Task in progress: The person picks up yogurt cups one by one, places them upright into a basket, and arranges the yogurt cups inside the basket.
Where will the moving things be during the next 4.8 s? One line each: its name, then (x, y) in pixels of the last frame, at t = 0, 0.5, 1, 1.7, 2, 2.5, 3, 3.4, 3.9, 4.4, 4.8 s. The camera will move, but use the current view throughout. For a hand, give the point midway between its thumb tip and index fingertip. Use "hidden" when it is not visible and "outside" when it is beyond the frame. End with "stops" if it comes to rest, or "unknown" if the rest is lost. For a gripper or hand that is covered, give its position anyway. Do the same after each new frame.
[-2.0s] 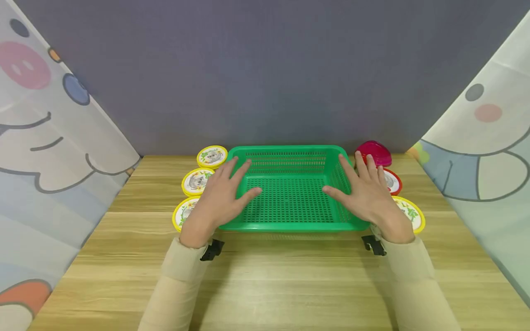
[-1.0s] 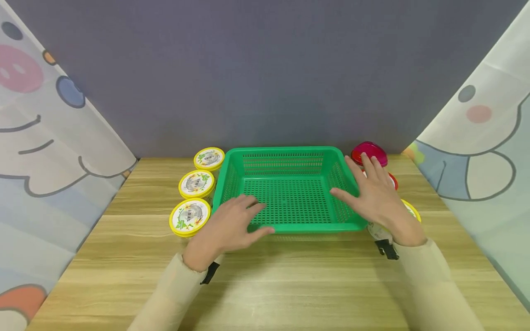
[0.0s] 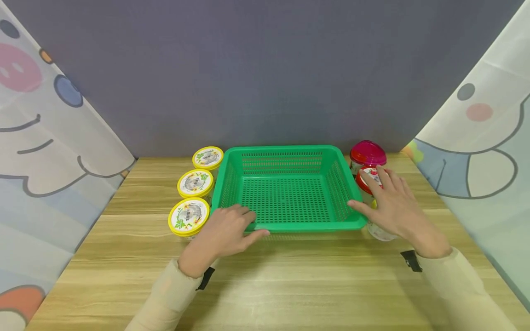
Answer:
yellow-lidded yogurt cup: (388, 223) (388, 223) (388, 223) (388, 223) (381, 217) (381, 216) (382, 211) (384, 203) (383, 194) (382, 184) (378, 177)
right hand: (360, 188) (373, 191) (378, 199) (378, 210) (378, 212) (378, 209) (380, 201) (383, 194) (382, 183) (381, 174) (379, 166)

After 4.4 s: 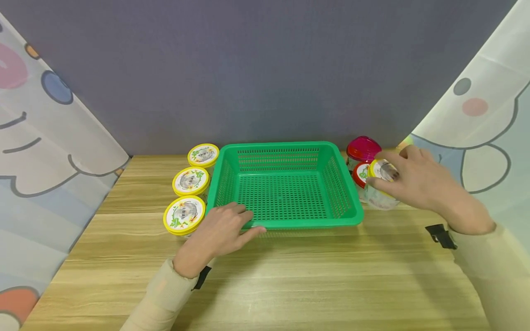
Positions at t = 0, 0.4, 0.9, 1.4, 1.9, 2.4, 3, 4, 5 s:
yellow-lidded yogurt cup: (385, 183) (381, 177) (371, 171) (353, 168) (337, 174) (328, 185) (323, 195) (322, 200) (323, 201)
right hand: (378, 170) (376, 163) (363, 154) (344, 157) (328, 165) (319, 178) (312, 192) (306, 202) (305, 189)

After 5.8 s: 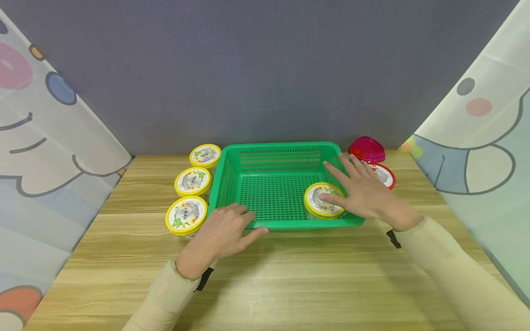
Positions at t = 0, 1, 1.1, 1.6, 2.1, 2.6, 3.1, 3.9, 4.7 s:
right hand: (326, 180) (356, 165) (358, 165) (366, 167) (364, 171) (363, 172) (363, 174) (365, 176) (370, 170)

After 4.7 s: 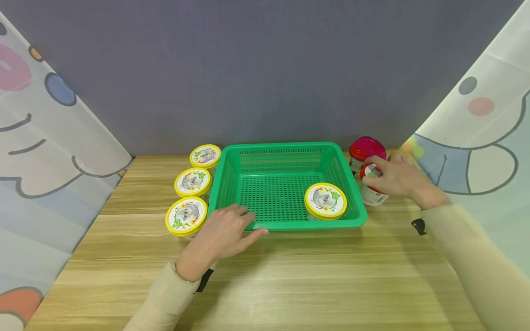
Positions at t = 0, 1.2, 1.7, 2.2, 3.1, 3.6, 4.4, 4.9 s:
red-lidded yogurt cup: (377, 181) (372, 167) (370, 159) (365, 154) (346, 149) (333, 148) (323, 155) (320, 162)
right hand: (371, 170) (367, 152) (363, 144) (359, 138) (339, 132) (325, 132) (314, 143) (311, 152)

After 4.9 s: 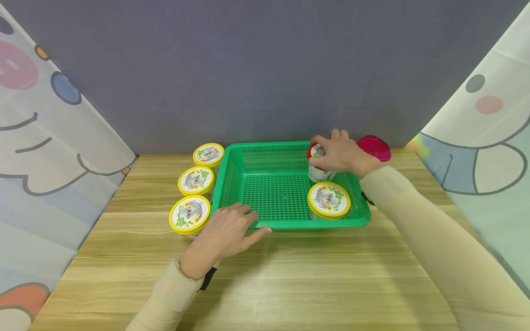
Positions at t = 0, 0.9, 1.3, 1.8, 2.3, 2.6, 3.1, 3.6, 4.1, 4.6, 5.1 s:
red-lidded yogurt cup: (323, 161) (320, 170) stops
right hand: (314, 151) (309, 165) (307, 167) (306, 166) (307, 159) (312, 152) (326, 147) (344, 139) (354, 133) (361, 140) (363, 144)

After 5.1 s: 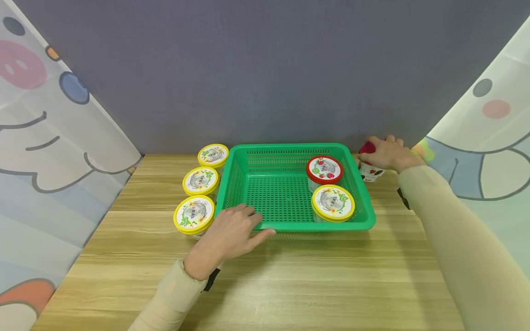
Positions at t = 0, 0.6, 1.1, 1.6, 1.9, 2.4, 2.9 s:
yogurt cup with magenta domed lid: (373, 161) (373, 158) (372, 153) (373, 149) (373, 146) (373, 143) (372, 141)
right hand: (368, 146) (368, 142) (369, 137) (371, 132) (372, 128) (372, 126) (372, 122)

